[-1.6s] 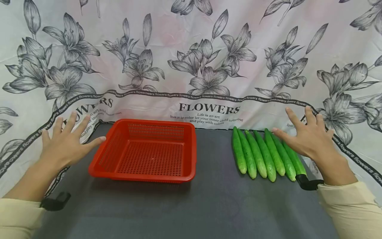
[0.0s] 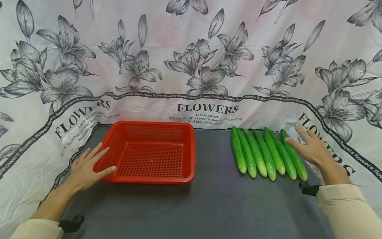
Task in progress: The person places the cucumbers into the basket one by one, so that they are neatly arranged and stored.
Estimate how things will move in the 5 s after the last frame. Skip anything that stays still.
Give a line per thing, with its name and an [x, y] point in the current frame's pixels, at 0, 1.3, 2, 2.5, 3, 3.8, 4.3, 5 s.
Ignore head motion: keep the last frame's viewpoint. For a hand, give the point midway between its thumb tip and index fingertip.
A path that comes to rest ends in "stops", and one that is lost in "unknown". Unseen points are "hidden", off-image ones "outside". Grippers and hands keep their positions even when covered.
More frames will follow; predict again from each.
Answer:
green cucumber: [294, 156] [294, 156] [295, 155] hidden hidden [282, 138] [265, 133] [237, 133]
right hand: [294, 131] [296, 145] [298, 155] unknown

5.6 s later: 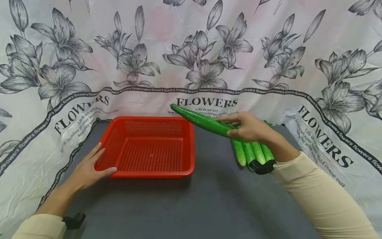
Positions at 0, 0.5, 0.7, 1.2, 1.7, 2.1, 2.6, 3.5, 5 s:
green cucumber: [207, 123] [182, 125] [174, 125] [160, 130] [150, 133] [146, 142] [145, 157] [149, 170] [149, 170]
right hand: [225, 127] [201, 128] [193, 129] [176, 132] [165, 135] [160, 142] [158, 155] [158, 161] [173, 124]

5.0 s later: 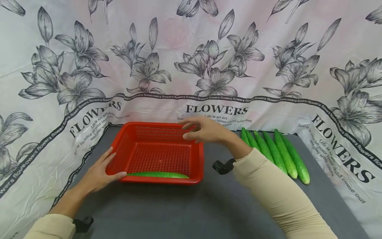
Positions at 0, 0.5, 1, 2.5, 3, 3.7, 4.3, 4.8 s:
right hand: [184, 130] [218, 124] [247, 123] [298, 133] [299, 140] [298, 148] [298, 156] [301, 158]

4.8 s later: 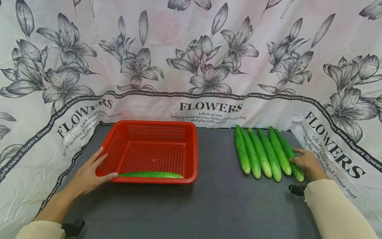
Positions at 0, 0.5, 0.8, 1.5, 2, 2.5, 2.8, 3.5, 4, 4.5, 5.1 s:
green cucumber: [289, 155] [292, 153] [294, 149] [294, 141] [284, 136] [270, 133] [261, 132] [238, 133] [217, 134] [194, 135] [173, 128]
right hand: [295, 155] [298, 154] [300, 151] [301, 145] [293, 139] [281, 136] [274, 135] [253, 136] [234, 137] [215, 138] [194, 131]

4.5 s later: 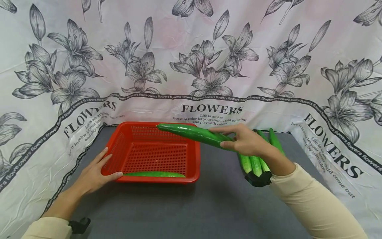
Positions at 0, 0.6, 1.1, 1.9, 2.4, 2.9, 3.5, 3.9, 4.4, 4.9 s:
green cucumber: [198, 135] [177, 128] [162, 125] [153, 134] [149, 139] [150, 153] [152, 163] [153, 165] stops
right hand: [218, 137] [197, 132] [180, 128] [165, 135] [161, 140] [161, 152] [163, 160] [165, 163] [165, 162] [161, 153]

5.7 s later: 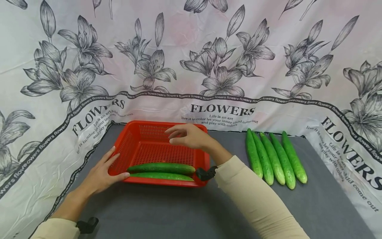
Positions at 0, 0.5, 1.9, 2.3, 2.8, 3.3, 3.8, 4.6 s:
right hand: [171, 137] [183, 136] [249, 141] [265, 143] [285, 144] [295, 145] [301, 148] [298, 152]

